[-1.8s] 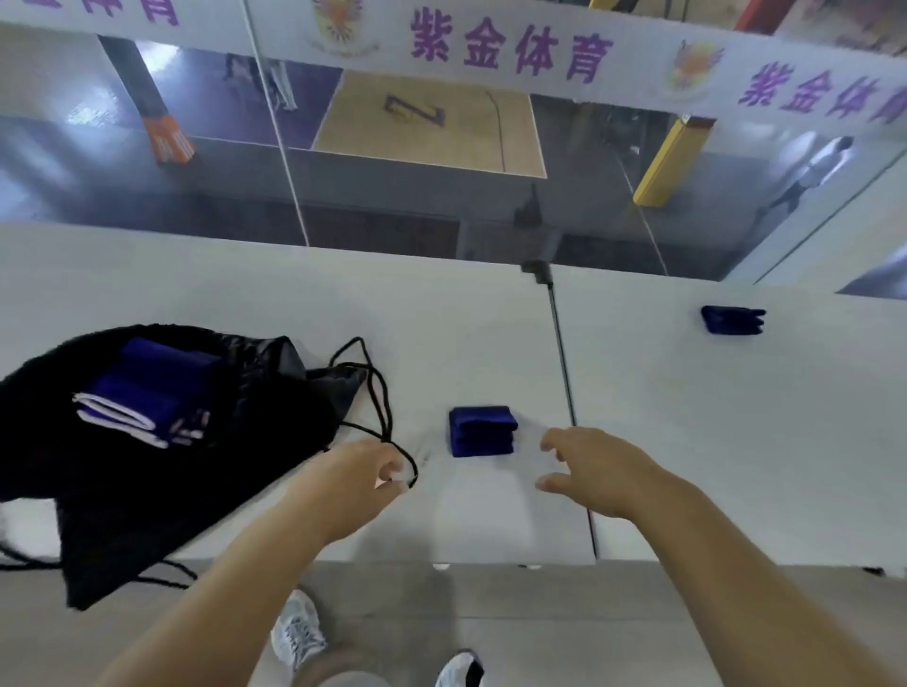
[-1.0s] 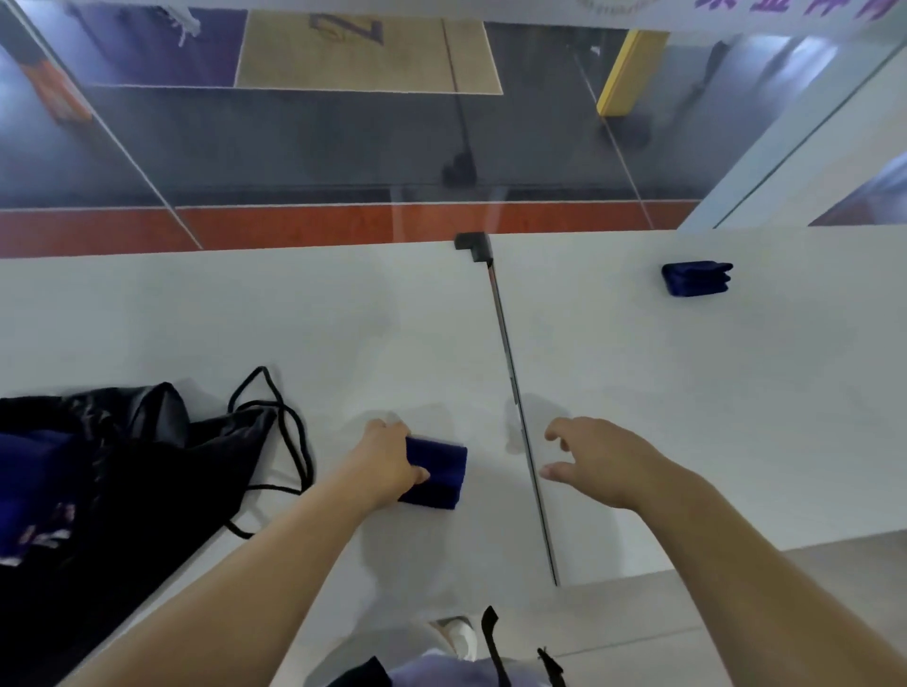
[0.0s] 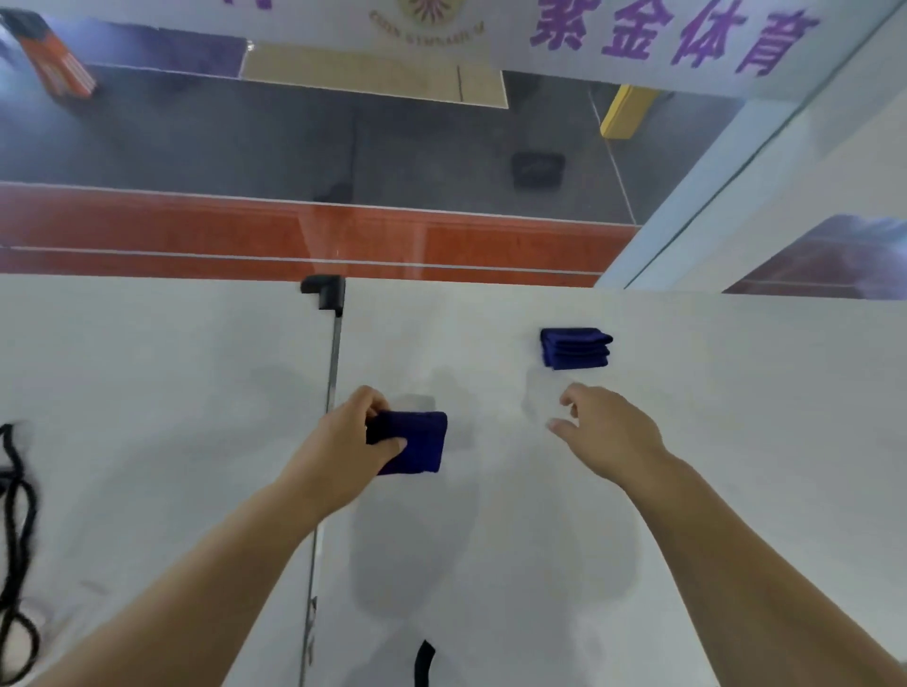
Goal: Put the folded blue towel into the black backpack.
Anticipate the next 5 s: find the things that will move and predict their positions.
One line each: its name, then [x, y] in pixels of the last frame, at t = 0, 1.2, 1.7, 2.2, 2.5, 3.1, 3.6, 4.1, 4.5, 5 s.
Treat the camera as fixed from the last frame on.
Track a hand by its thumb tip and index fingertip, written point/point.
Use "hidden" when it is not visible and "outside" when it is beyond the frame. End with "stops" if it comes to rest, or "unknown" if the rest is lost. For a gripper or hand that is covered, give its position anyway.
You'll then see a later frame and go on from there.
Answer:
folded blue towel: [408, 441] [473, 469] [458, 476] [422, 481] [354, 539] outside outside outside outside outside
folded blue towel: [575, 347] [567, 428] [570, 449] [461, 528] [379, 595] outside outside outside outside outside
left hand: [397, 435]/[391, 418] [450, 453]/[442, 441] [430, 464]/[426, 449] [389, 482]/[391, 466] [335, 536]/[340, 516] outside outside outside outside outside
right hand: [550, 412]/[563, 393] [561, 459]/[572, 437] [575, 455]/[577, 455] [456, 519]/[450, 500] [391, 562]/[384, 535] outside outside outside outside outside

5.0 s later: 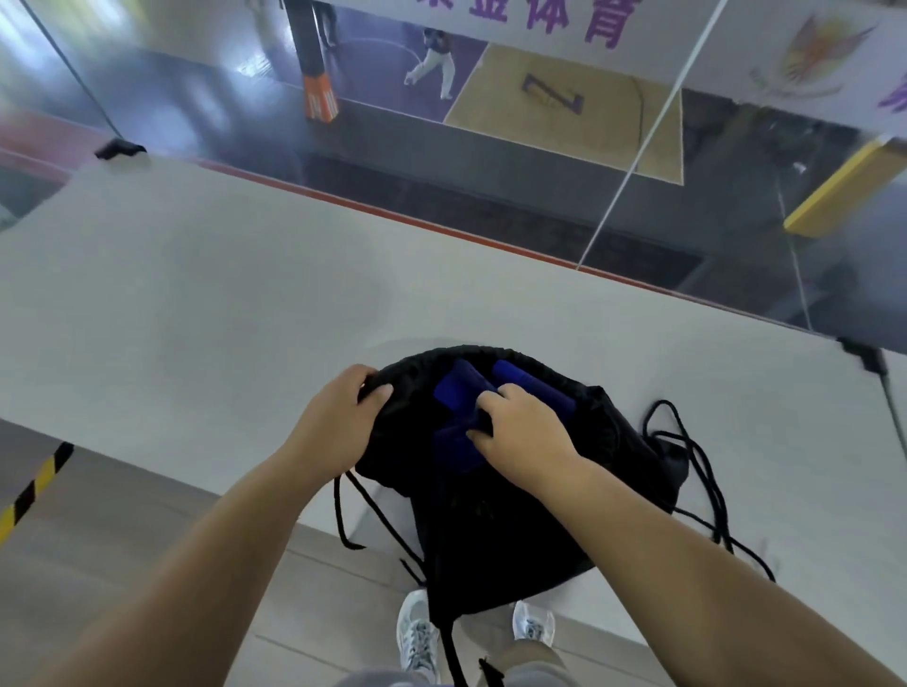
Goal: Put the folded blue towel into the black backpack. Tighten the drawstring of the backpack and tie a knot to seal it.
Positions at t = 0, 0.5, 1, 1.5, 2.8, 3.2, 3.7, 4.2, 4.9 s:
folded blue towel: [462, 390] [431, 399] [445, 406] [445, 406] hidden hidden hidden hidden hidden
folded blue towel: [456, 445] [461, 448] [485, 451] [485, 451] hidden hidden hidden hidden hidden
black drawstring backpack: [503, 489] [488, 473] [490, 478] [503, 473] [645, 245] [601, 304] [591, 317] [585, 323] [577, 326]
left hand: [385, 378]/[389, 384] [408, 363]/[391, 348] [407, 380]/[404, 366] [390, 351]/[389, 352] [566, 10]/outside [582, 162]/[557, 117] outside [849, 195]/[834, 197] [769, 186]/[755, 183]
right hand: [467, 424]/[479, 409] [450, 448]/[451, 392] [562, 428]/[585, 413] [631, 371]/[630, 372] outside outside outside outside outside

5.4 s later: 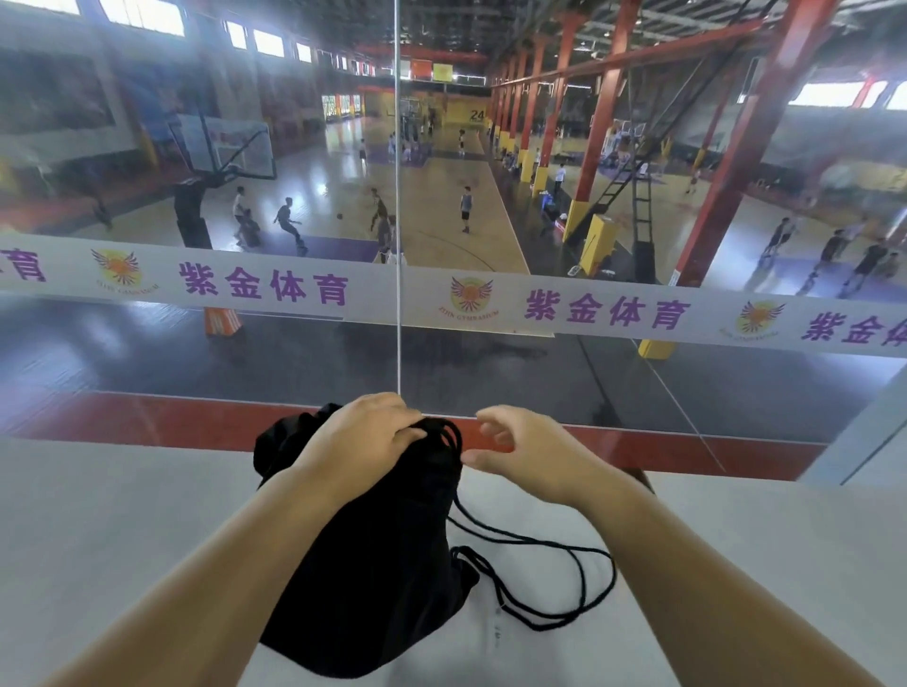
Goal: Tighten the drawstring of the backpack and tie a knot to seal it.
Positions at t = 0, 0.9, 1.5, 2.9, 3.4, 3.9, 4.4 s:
black drawstring backpack: [368, 545] [362, 532] [352, 533] [339, 579] [337, 586] [327, 589] [380, 557]
left hand: [422, 421]/[420, 424] [344, 466]/[325, 416] [321, 399]/[325, 408] [320, 474]/[330, 405] [332, 485]/[328, 475] [303, 443]/[299, 456] [314, 465]/[310, 432]
right hand: [460, 453]/[470, 416] [485, 404]/[485, 419] [424, 405]/[409, 368] [359, 468]/[367, 457] [348, 464]/[345, 453] [346, 482]/[347, 456] [416, 475]/[418, 447]

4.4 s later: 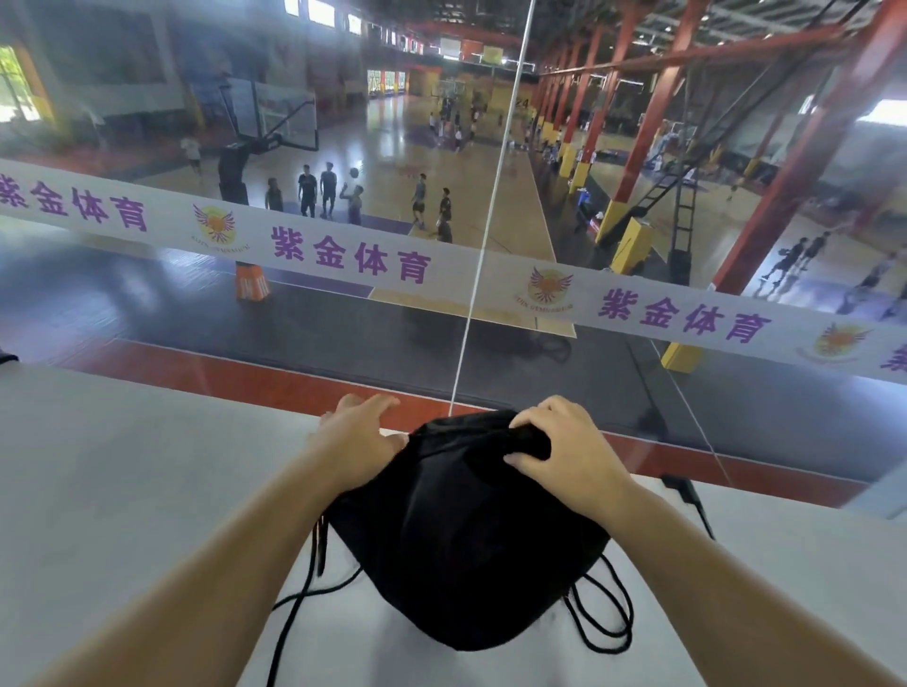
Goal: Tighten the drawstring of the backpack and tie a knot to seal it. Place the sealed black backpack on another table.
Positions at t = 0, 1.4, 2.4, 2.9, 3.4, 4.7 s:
black drawstring backpack: [465, 527] [463, 508] [463, 511] [464, 521] [453, 538] hidden
left hand: [405, 434]/[398, 402] [414, 386]/[400, 407] [436, 406]/[434, 421] [403, 398]/[410, 403] [369, 396]/[390, 386] outside
right hand: [505, 454]/[506, 429] [638, 410]/[640, 437] [587, 411]/[582, 433] [481, 389]/[468, 368] [387, 426]/[406, 438] unknown

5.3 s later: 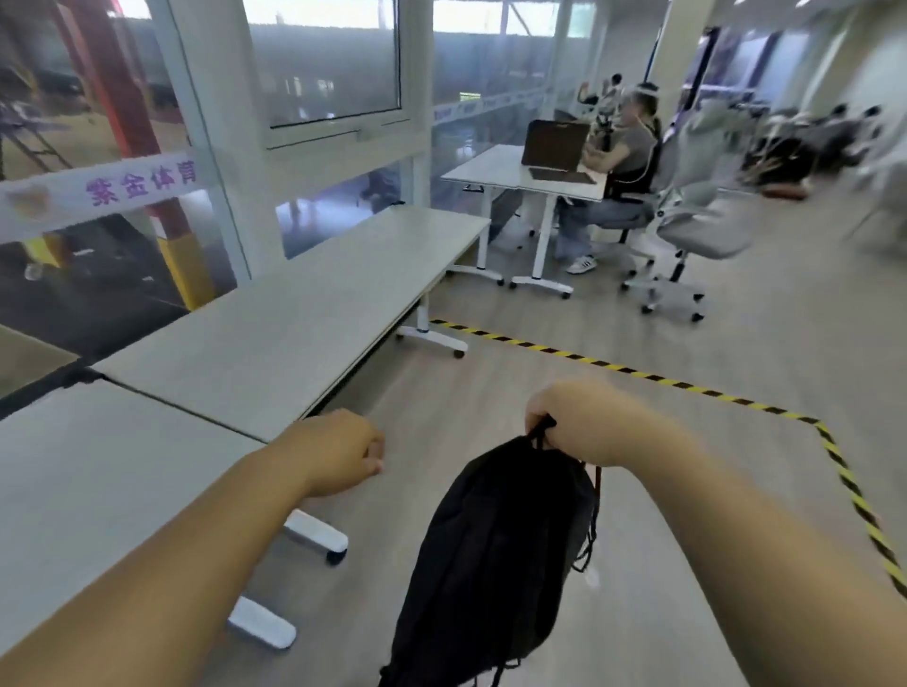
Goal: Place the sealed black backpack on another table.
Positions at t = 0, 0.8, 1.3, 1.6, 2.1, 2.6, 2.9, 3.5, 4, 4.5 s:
black drawstring backpack: [496, 559] [830, 506] outside outside outside outside outside outside outside outside
left hand: [384, 461]/[375, 465] [792, 426]/[778, 422] outside outside outside outside outside outside outside outside
right hand: [550, 429]/[527, 436] outside outside outside outside outside outside outside unknown

